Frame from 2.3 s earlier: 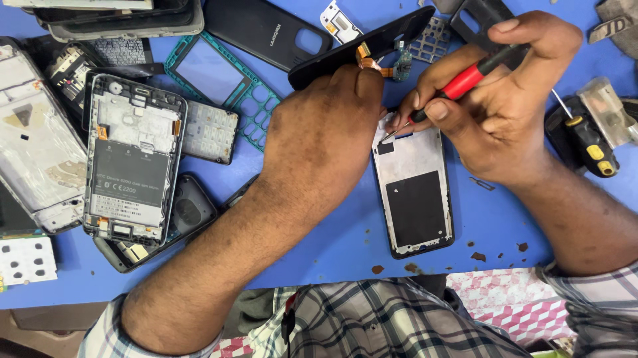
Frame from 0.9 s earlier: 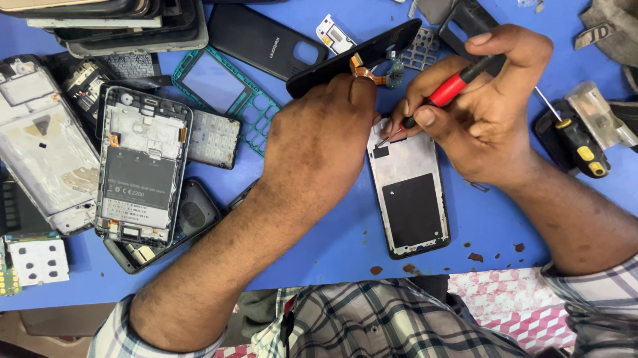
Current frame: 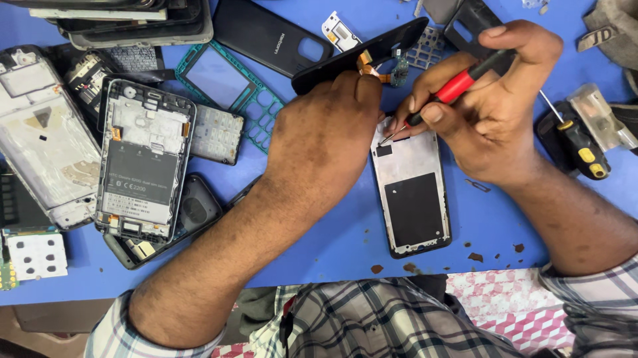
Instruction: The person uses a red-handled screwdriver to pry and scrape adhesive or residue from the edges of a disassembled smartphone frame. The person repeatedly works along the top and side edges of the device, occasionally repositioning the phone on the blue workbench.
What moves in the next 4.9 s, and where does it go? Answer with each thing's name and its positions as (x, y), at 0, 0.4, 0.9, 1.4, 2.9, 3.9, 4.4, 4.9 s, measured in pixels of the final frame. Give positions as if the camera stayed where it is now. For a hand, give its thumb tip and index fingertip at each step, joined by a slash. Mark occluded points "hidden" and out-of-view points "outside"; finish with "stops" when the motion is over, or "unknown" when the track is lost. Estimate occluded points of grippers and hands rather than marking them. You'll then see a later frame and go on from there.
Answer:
black phone back cover with rounded corners: (360, 55) (360, 54) (360, 54) (358, 55) (358, 54) (356, 53) (349, 46) (342, 40)
right hand: (426, 106)/(480, 39) (423, 111)/(470, 44) (420, 110)/(468, 47) (418, 109)/(464, 47) (416, 106)/(465, 51) (417, 107)/(466, 40) (420, 109)/(479, 33) (418, 108)/(474, 41)

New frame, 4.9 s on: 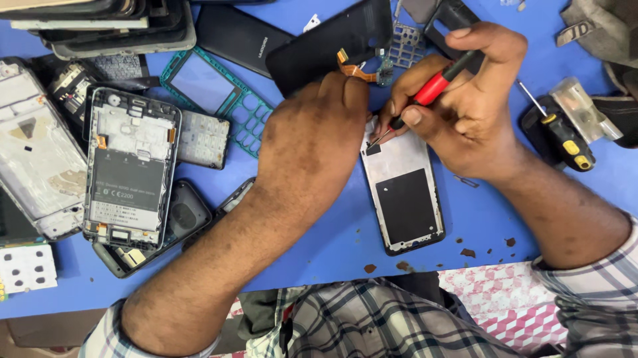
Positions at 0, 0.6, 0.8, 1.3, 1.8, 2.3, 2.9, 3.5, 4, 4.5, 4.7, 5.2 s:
right hand: (406, 110)/(456, 43) (403, 113)/(438, 54) (402, 114)/(443, 49) (404, 113)/(443, 49) (405, 114)/(449, 44) (403, 112)/(442, 49) (404, 114)/(447, 39) (401, 112)/(440, 46) (403, 113)/(443, 44) (403, 110)/(444, 42) (405, 108)/(446, 40) (417, 102)/(474, 26)

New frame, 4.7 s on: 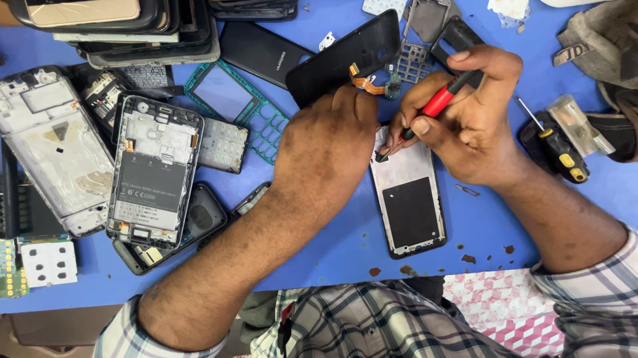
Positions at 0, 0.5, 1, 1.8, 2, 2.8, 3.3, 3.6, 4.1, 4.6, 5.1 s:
red and black screwdriver: (437, 102) (450, 98) (449, 102) (444, 103) (450, 96) (446, 103) (449, 98) (445, 104) stops
left hand: (349, 122)/(354, 115) (364, 120)/(355, 117) (362, 124)/(357, 118) (352, 123)/(355, 119) stops
right hand: (414, 120)/(455, 60) (426, 115)/(481, 48) (423, 116)/(478, 56) (420, 119)/(466, 63) (423, 113)/(476, 57) (420, 119)/(468, 65) (423, 117)/(475, 57) (419, 120)/(461, 66) (421, 115)/(466, 64) (418, 118)/(458, 75) (418, 117)/(464, 70)

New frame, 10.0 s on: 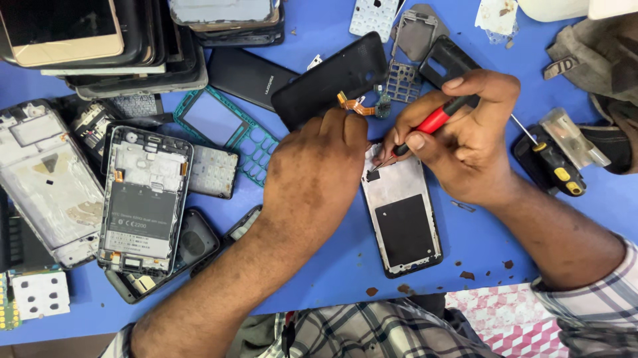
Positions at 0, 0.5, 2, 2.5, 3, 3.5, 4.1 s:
red and black screwdriver: (435, 120) (462, 91) (447, 117) stops
silver smartphone frame with black patch: (399, 209) (413, 191) (415, 193) (414, 193) (410, 195) stops
left hand: (346, 144)/(346, 140) (375, 164)/(363, 161) (368, 159)/(364, 153) (371, 163)/(366, 155) (366, 164)/(361, 156) stops
right hand: (411, 136)/(452, 90) (435, 106)/(489, 57) (415, 133)/(465, 78) (414, 131)/(463, 79) (411, 134)/(457, 87) (415, 131)/(464, 87) (414, 130)/(463, 86)

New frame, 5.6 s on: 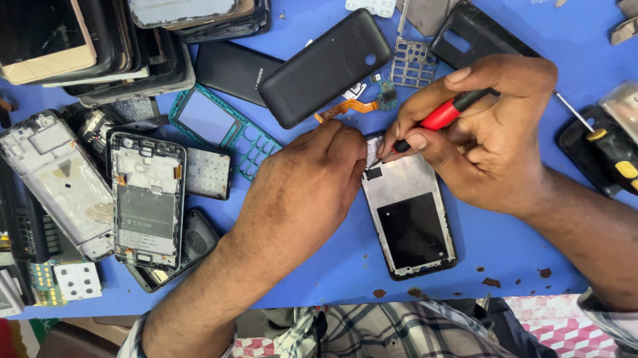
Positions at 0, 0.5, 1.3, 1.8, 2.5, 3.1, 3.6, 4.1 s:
red and black screwdriver: (441, 115) (445, 109) (443, 114) (447, 108) (454, 103) (460, 98) (498, 103) (493, 133)
left hand: (356, 165)/(348, 157) (357, 165)/(349, 158) (358, 173)/(350, 166) (361, 182)/(352, 168) (371, 171)/(355, 168) (371, 169)/(343, 166) (283, 85)/(262, 51) (375, 185)/(365, 153)
right hand: (411, 132)/(460, 80) (417, 126)/(468, 70) (412, 133)/(461, 80) (417, 123)/(468, 61) (423, 114)/(480, 53) (428, 109)/(489, 49) (450, 109)/(542, 71) (448, 128)/(547, 91)

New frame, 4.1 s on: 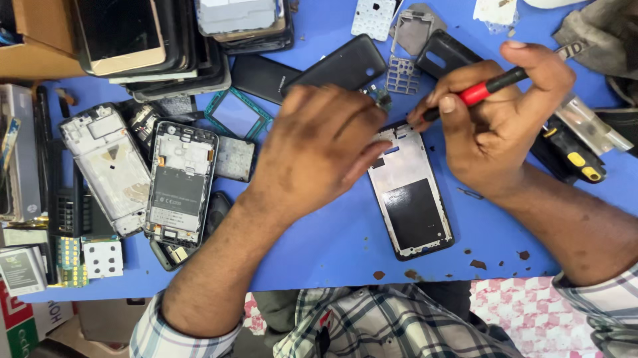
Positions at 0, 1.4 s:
red and black screwdriver: (473, 95) (528, 151)
silver smartphone frame with black patch: (408, 191) (419, 185)
left hand: (385, 151)/(379, 120) (399, 170)/(385, 157)
right hand: (440, 100)/(503, 57) (499, 155)/(597, 104)

